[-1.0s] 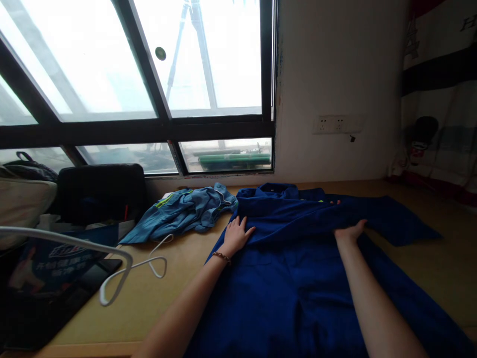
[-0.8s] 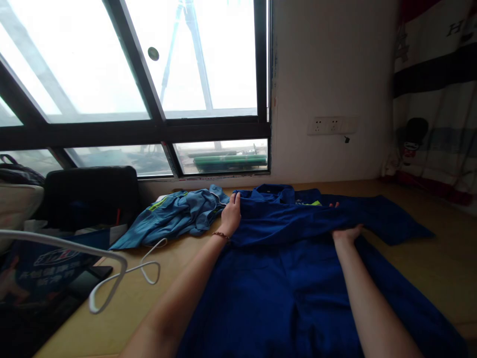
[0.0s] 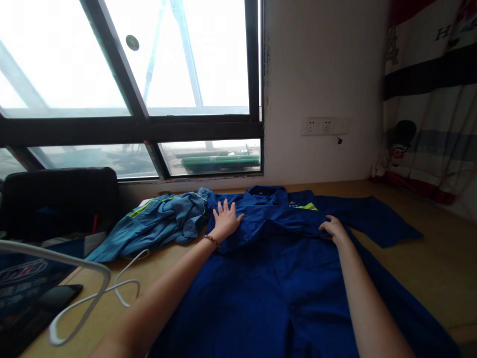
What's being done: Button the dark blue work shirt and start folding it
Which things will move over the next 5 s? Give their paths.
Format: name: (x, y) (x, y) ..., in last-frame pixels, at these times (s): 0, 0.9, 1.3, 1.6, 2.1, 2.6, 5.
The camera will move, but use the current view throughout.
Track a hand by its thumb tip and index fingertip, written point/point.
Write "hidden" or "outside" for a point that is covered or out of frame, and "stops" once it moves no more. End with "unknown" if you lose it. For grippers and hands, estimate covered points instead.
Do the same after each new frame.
dark blue work shirt: (277, 266) (281, 265) (282, 268) (280, 267) (277, 266) (273, 275) (281, 242)
left hand: (242, 214)/(234, 203) (210, 229)/(211, 232) (233, 231)/(230, 220) (233, 231)/(228, 220) (235, 229)/(234, 219) (235, 227)/(235, 223) (226, 167)/(223, 166)
right hand: (319, 221)/(320, 212) (331, 217)/(327, 214) (342, 221)/(340, 213) unknown

